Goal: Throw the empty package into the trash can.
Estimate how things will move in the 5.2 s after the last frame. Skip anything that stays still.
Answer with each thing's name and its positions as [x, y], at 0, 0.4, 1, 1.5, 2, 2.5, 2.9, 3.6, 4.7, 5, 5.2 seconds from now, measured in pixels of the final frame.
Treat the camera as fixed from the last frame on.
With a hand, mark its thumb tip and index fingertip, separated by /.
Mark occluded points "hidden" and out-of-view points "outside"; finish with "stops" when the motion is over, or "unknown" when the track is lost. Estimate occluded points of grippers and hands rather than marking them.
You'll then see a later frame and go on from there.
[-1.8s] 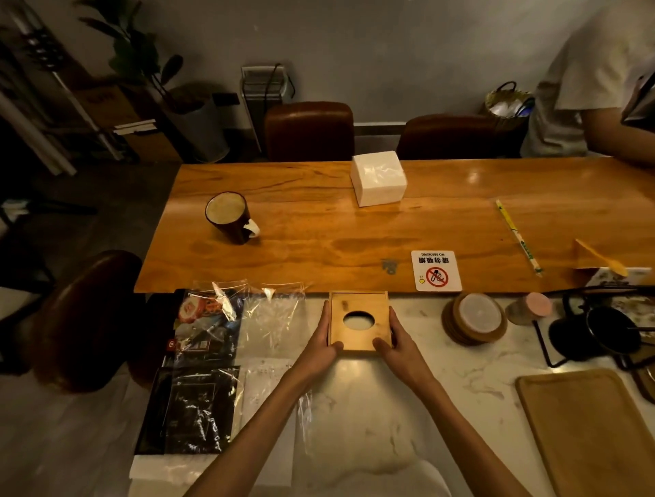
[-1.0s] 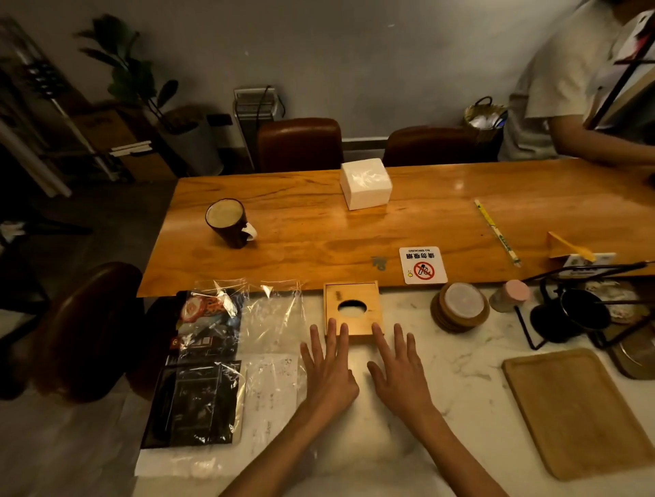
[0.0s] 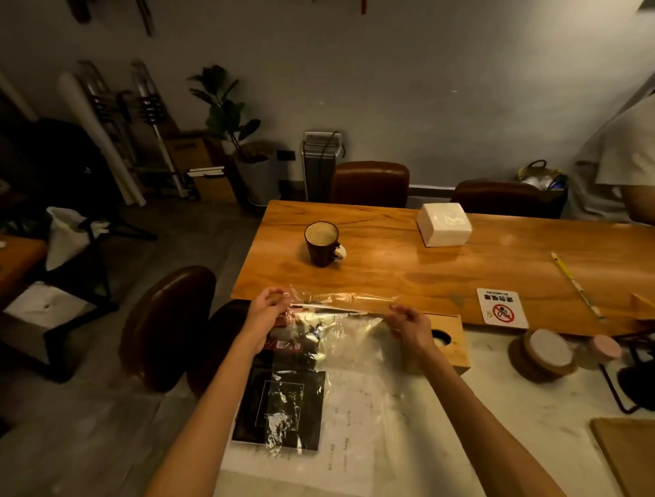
clear plastic package: [330, 359] [352, 332] [357, 354] [412, 334] [509, 290] [466, 399] [462, 441] [426, 435] [341, 321] [367, 342] [391, 320]
left hand: [291, 302]/[289, 294] [299, 289]/[304, 279] [279, 275]/[283, 281] [293, 276]/[300, 280] [422, 385]/[418, 363] outside/[426, 475] outside/[383, 443] [270, 414]/[305, 426] [247, 373]/[259, 342] [266, 386]/[269, 335] [278, 371]/[285, 328]
right hand: [387, 316]/[388, 310] [427, 302]/[411, 296] [441, 308]/[432, 298] [551, 306]/[532, 283] outside [648, 486]/[592, 453] [634, 487]/[594, 424] [619, 423]/[579, 399] [437, 370]/[412, 324] [470, 363]/[443, 318] [497, 348]/[472, 318]

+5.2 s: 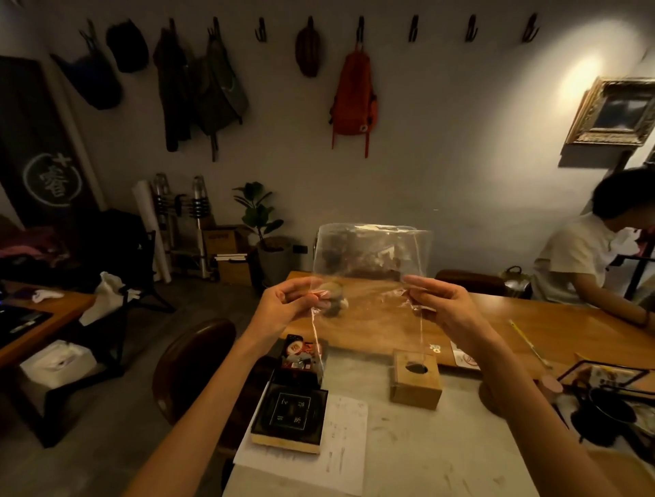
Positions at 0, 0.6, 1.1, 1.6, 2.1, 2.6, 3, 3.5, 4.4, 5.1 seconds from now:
clear plastic package: [370, 290] [382, 329] [330, 310] [307, 336] [243, 412] outside outside outside outside outside
left hand: [316, 298]/[321, 280] [334, 285]/[346, 281] [304, 306]/[309, 296] [278, 338]/[282, 330] [204, 424]/[206, 408] outside outside outside outside outside
right hand: [417, 294]/[404, 279] [412, 285]/[403, 290] [359, 300]/[372, 279] [332, 324]/[327, 329] [254, 423]/[258, 405] [171, 494]/[159, 481] outside outside outside outside

